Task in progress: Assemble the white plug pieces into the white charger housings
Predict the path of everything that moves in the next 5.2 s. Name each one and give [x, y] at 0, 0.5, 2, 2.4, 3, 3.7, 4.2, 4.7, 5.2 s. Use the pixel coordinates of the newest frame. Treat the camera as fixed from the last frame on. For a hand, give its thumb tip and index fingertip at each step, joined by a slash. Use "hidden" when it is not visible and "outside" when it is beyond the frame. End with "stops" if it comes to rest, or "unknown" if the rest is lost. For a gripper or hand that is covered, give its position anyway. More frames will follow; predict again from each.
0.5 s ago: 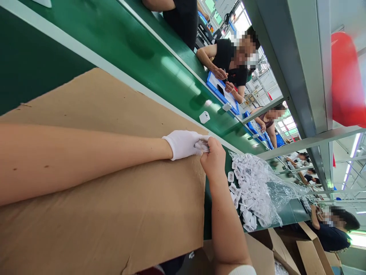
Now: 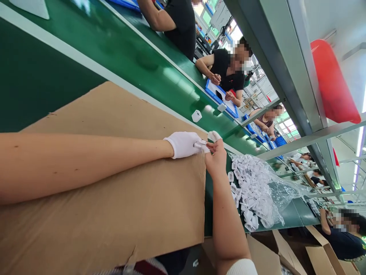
white charger housing: [198, 145] [172, 98] hidden hidden [141, 70] stops
white two-pin plug piece: [203, 144] [173, 92] [207, 136] [188, 115] [142, 61] stops
white charger housing: [196, 116] [196, 116] [196, 116] [196, 116] [197, 129] [199, 144] [196, 142] [194, 140] [205, 146]
white two-pin plug piece: hidden [232, 178] [225, 159] [214, 157] [232, 157] [218, 160] [210, 142] [199, 139] [224, 147]
left hand: [202, 149]/[196, 149] [179, 96]/[167, 100] unknown
right hand: [207, 149]/[209, 135] [227, 171]/[229, 168] [200, 157]/[203, 139] [203, 158]/[205, 149] [204, 151]/[203, 155] [202, 157]/[199, 153] [205, 148]/[202, 142] [202, 152]/[199, 152] [198, 150]/[197, 138]

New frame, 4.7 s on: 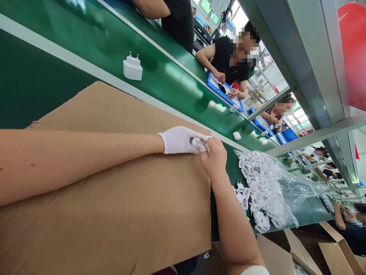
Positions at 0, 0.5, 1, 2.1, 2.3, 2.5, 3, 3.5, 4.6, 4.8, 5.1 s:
white charger housing: [196, 143] [211, 151] [213, 146] [241, 128] [246, 125] stops
white two-pin plug piece: [201, 143] [232, 157] [232, 150] [255, 125] [258, 122] stops
white charger housing: [237, 135] [237, 135] [237, 135] [237, 135] [237, 135] [233, 137] [222, 143] [210, 150] stops
white two-pin plug piece: hidden hidden hidden [200, 161] [213, 156] [209, 153] [207, 159] [216, 154] [211, 152] stops
left hand: [200, 150]/[203, 146] [200, 149]/[195, 146] [194, 139]/[191, 135] [200, 96]/[189, 79] [216, 116]/[207, 103] [219, 128]/[209, 116] [217, 132]/[215, 122] [205, 155]/[212, 143] [210, 157]/[209, 154] stops
right hand: [207, 151]/[204, 151] [202, 150]/[201, 137] [225, 196]/[231, 186] [197, 165]/[199, 158] [211, 161]/[211, 153] [210, 163]/[208, 153] [209, 166]/[206, 161] [214, 155]/[214, 149] [214, 156]/[208, 156] [215, 155]/[209, 153] [215, 159]/[209, 158]

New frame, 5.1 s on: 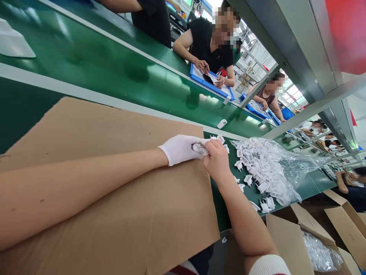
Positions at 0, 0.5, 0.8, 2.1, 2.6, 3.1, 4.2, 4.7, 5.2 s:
white charger housing: [197, 148] [206, 152] [204, 147] hidden hidden hidden hidden hidden hidden
white two-pin plug piece: [202, 148] [228, 157] [226, 152] hidden hidden hidden hidden hidden hidden
white charger housing: [222, 124] [222, 124] [222, 124] [222, 124] [210, 123] hidden [195, 144] [202, 148] [170, 101]
white two-pin plug piece: hidden hidden hidden [258, 161] [260, 163] [234, 165] [200, 134] [212, 146] [172, 94]
left hand: [204, 153]/[203, 152] [198, 151]/[194, 148] [197, 147]/[193, 142] unknown
right hand: [210, 153]/[203, 154] [207, 160]/[209, 145] [238, 197]/[254, 186] [218, 147]/[218, 143] [209, 149]/[213, 141] [195, 159]/[195, 152] [202, 147]/[201, 143] [201, 149]/[200, 144] [215, 150]/[218, 143]

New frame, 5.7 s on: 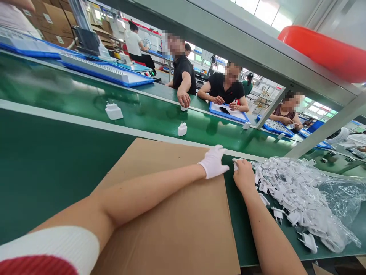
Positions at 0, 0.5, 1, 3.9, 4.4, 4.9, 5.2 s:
white two-pin plug piece: [236, 165] [225, 162] [227, 163] [236, 160] [225, 170] [230, 167] [220, 180]
left hand: [225, 167]/[224, 150] [228, 172]/[227, 168] [224, 168]/[228, 167] unknown
right hand: [240, 170]/[233, 162] [230, 166]/[226, 162] [229, 167]/[226, 159] [229, 164]/[228, 161] [225, 175]/[219, 168] [228, 176]/[222, 170] [215, 184]/[210, 176]

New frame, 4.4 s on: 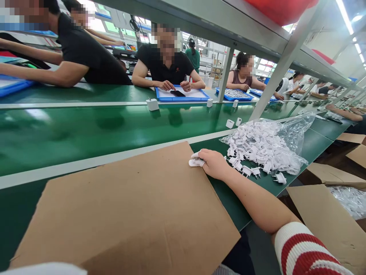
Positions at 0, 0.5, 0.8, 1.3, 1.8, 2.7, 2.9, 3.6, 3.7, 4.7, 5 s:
white two-pin plug piece: [196, 161] [202, 157] [197, 175] [207, 164] [207, 163] [189, 160] [183, 162] [184, 161] [185, 158] [133, 133] [133, 133]
white charger housing: [230, 124] [230, 124] [230, 124] [230, 124] [221, 125] [182, 166] [176, 165] [179, 164] [179, 163] [137, 139] [137, 139]
white charger housing: [238, 121] [238, 121] [238, 121] [238, 121] [238, 121] [238, 121] [238, 121] [238, 121] [238, 121] [196, 143] [183, 150]
white two-pin plug piece: hidden hidden hidden hidden hidden hidden hidden hidden hidden [199, 161] [203, 149]
right hand: [202, 163]/[193, 159] [205, 162]/[196, 160] [195, 176]/[186, 172] [199, 169]/[193, 162] [197, 169]/[194, 161] [200, 154]/[193, 150] [201, 158]/[191, 155] [199, 158]/[189, 152] [200, 156]/[194, 145] [199, 165]/[196, 162] [198, 149]/[199, 148]

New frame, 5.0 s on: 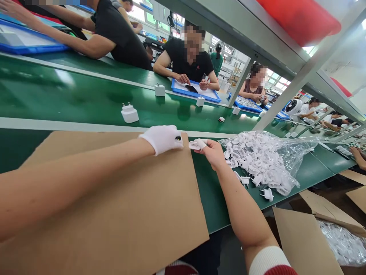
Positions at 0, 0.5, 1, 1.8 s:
white charger housing: [178, 139] [183, 151] [183, 153] [188, 152]
white two-pin plug piece: [198, 144] [193, 148] [196, 151] [183, 149]
left hand: [183, 143]/[176, 143] [181, 155]/[180, 150] [181, 155]/[180, 151] [184, 154]/[184, 151]
right hand: [192, 143]/[194, 142] [188, 148]/[193, 142] [193, 151]/[192, 146] [188, 153]/[180, 150]

